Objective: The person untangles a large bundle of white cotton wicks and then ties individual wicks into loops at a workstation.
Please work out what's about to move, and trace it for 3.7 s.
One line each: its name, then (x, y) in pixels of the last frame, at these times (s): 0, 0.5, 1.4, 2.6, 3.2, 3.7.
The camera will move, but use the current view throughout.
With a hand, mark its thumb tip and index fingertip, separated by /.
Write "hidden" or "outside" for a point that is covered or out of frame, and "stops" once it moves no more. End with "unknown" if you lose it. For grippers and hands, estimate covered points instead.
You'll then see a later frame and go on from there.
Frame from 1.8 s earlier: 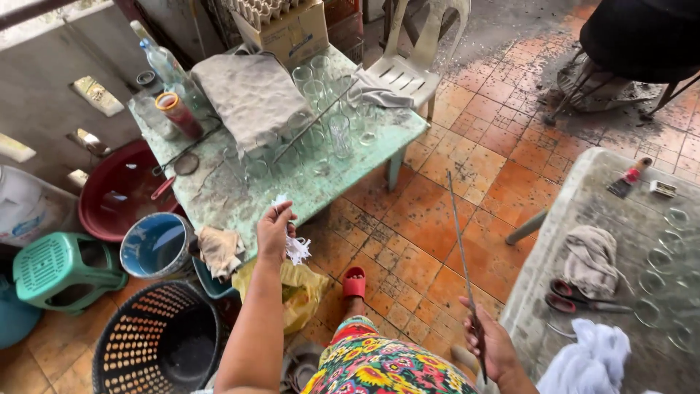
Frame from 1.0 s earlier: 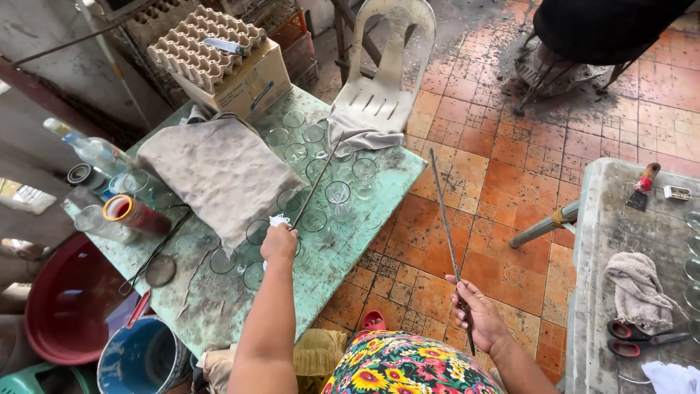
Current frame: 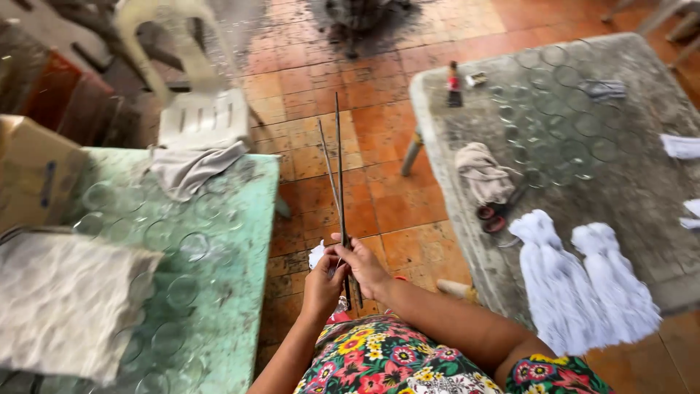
thin metal rod: (338, 210) (444, 183) (286, 238) (78, 289) (96, 278) (96, 278)
thin metal rod: (341, 197) (450, 184) (276, 224) (73, 284) (94, 270) (94, 270)
tangled bundle of white wicks: (318, 258) (371, 269) (337, 259) outside (231, 253) (307, 141)
left hand: (347, 265)/(346, 264) (371, 255)/(375, 248) (327, 238)/(326, 236) outside/(142, 381) (238, 266)/(240, 255) (293, 151)/(296, 144)
right hand: (337, 246)/(334, 235) (453, 203)/(446, 200) (348, 242)/(337, 242) (131, 255)/(112, 257) (238, 271)/(195, 255) (338, 121)/(334, 124)

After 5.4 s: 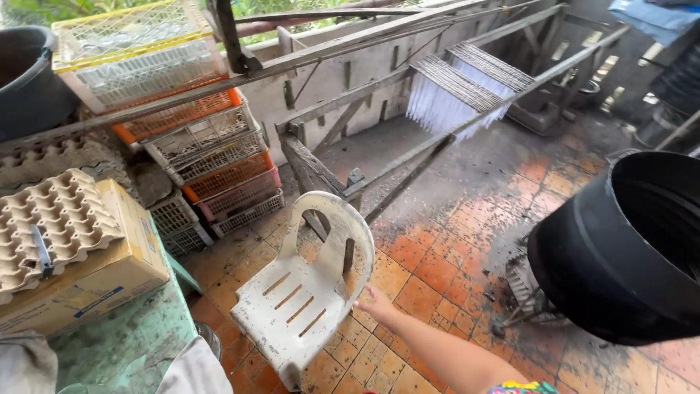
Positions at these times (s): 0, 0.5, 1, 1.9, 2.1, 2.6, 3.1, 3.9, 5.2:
small light gray cloth: (197, 372) (197, 372) (197, 372) outside outside outside (242, 332) outside outside
right hand: (353, 303)/(366, 284) (347, 261)/(365, 245) (360, 263)/(369, 252) outside outside/(274, 393) (233, 367)/(215, 373) (235, 291)/(227, 293) outside (112, 383)/(103, 385)

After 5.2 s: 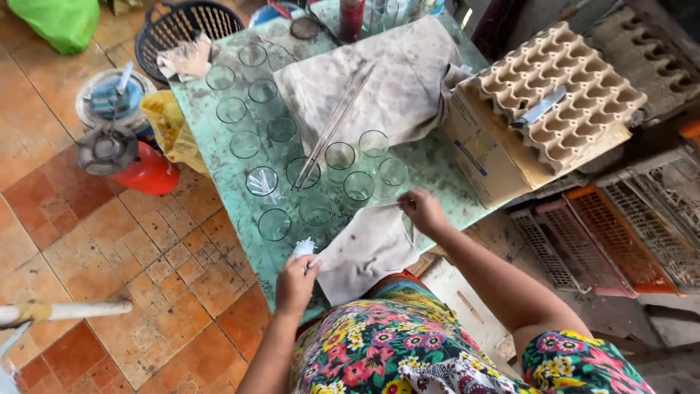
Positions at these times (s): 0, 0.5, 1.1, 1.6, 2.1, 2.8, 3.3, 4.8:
tangled bundle of white wicks: (304, 252) (314, 241) (334, 274) (530, 350) (486, 361) (401, 334) (368, 297) (424, 335)
small light gray cloth: (366, 250) (365, 248) (363, 256) (436, 298) (445, 280) (394, 255) (393, 252) (438, 282)
left hand: (319, 265)/(316, 259) (332, 265)/(325, 261) (326, 270)/(316, 269) (436, 298)/(437, 290) (374, 294)/(373, 290) (368, 326)/(360, 315) (356, 279)/(352, 276) (367, 307)/(365, 310)
right hand: (400, 209)/(400, 201) (381, 223)/(380, 219) (431, 223)/(425, 217) (426, 265)/(422, 244) (468, 209)/(467, 210) (453, 259)/(444, 260) (430, 234)/(431, 225) (475, 231)/(477, 229)

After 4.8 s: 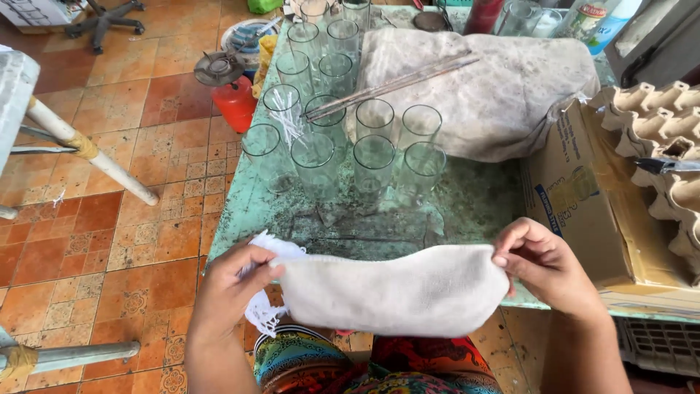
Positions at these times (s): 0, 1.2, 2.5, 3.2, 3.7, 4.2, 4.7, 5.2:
tangled bundle of white wicks: (269, 274) (233, 227) (255, 249) (294, 239) stops
small light gray cloth: (392, 290) (375, 253) (380, 258) stops
single white cotton wick: hidden hidden (399, 242) (384, 262) (409, 253) (412, 257) (426, 255) (428, 258)
left hand: (281, 263)/(278, 267) (225, 213)/(235, 194) (239, 239)/(250, 229) (346, 234)/(350, 210) (347, 255)/(348, 270) (315, 260)/(316, 258) (333, 252)/(333, 250) (348, 280)/(345, 281)
right hand: (492, 257)/(496, 254) (372, 261)/(374, 229) (480, 236)/(478, 242) (432, 276)/(430, 275) (473, 244)/(468, 249) (504, 241)/(498, 242) (527, 245)/(523, 242) (520, 245)/(516, 243)

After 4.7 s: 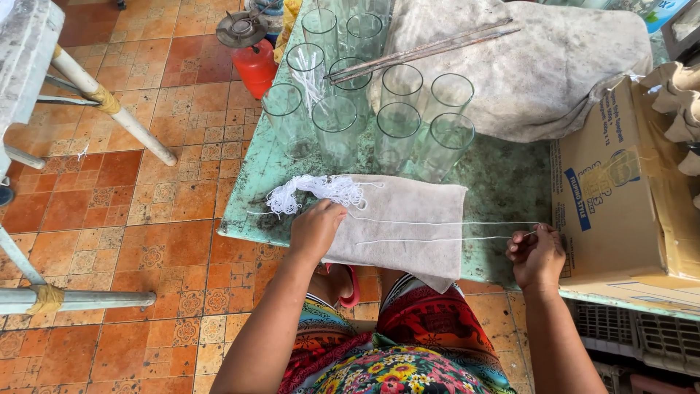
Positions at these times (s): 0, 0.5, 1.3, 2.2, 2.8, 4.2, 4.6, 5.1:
single white cotton wick: (437, 230) (440, 232) (414, 237) (396, 284) (382, 264) (436, 258) (409, 260) (406, 260)
left hand: (344, 218)/(345, 216) (357, 247)/(355, 248) (296, 264)/(295, 267) (391, 278)/(389, 279) (375, 265)/(373, 269) (390, 274)/(394, 275) (345, 211)/(347, 206) (359, 207)/(351, 185)
right hand: (544, 228)/(541, 225) (537, 227)/(533, 225) (490, 219)/(490, 221) (376, 264)/(366, 269) (387, 256)/(385, 260) (557, 201)/(523, 174) (400, 198)/(399, 195) (384, 193)/(387, 190)

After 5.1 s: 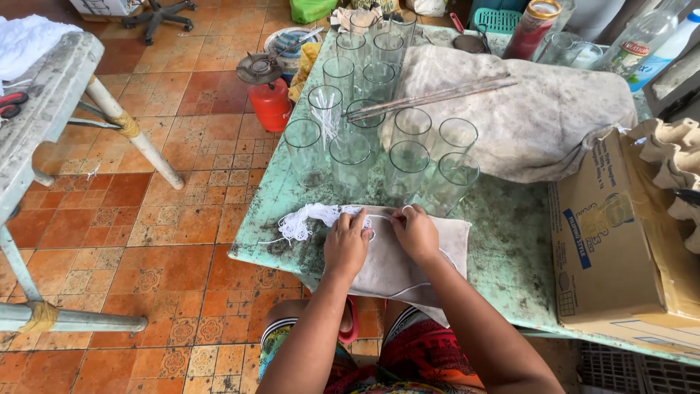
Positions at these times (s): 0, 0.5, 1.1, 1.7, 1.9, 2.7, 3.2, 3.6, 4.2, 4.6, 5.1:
single white cotton wick: (413, 287) (413, 283) (578, 345) (464, 299) (466, 308) (469, 303) (479, 299) (479, 300) (549, 277) (449, 241) (419, 258)
single white cotton wick: (378, 217) (377, 216) (562, 290) (447, 248) (434, 252) (448, 263) (452, 251) (446, 263) (458, 242) (403, 263) (410, 271)
left hand: (369, 232)/(362, 210) (369, 231)/(362, 210) (362, 228)/(358, 208) (411, 263)/(409, 268) (356, 261)/(352, 260) (403, 269)/(400, 268) (363, 255)/(360, 254) (360, 277)/(358, 271) (336, 262)/(336, 260) (401, 246)/(413, 232) (409, 266)/(409, 263)
right hand: (392, 220)/(396, 217) (390, 219)/(393, 218) (649, 276)/(647, 282) (502, 239)/(499, 242) (521, 255)/(521, 258) (535, 258)/(533, 253) (557, 243)/(558, 233) (544, 244)/(541, 233) (585, 227)/(615, 212) (400, 252)/(410, 219) (392, 261)/(387, 264)

